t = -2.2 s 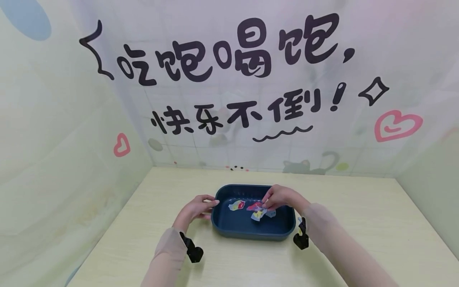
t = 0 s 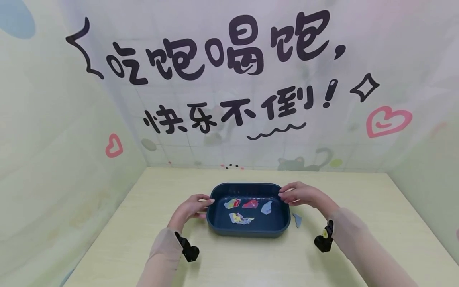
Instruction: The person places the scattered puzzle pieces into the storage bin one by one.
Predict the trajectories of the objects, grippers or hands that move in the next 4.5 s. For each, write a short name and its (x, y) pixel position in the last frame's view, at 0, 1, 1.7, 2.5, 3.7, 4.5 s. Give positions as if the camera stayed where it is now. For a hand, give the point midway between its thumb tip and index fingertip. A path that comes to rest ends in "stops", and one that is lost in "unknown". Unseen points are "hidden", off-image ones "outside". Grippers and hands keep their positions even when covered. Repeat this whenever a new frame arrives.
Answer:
small light blue puzzle piece: (298, 221) (297, 221) (296, 217) (302, 213) (279, 197) (265, 215)
right hand: (271, 193) (288, 215) (289, 219) (291, 208) (268, 193) (257, 209)

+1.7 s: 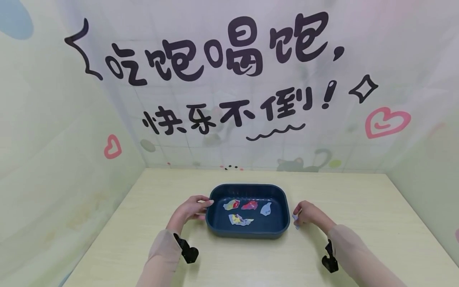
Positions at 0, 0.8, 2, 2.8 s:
small light blue puzzle piece: (296, 218) (302, 214) (278, 198) (264, 216)
right hand: (288, 220) (290, 209) (267, 194) (256, 210)

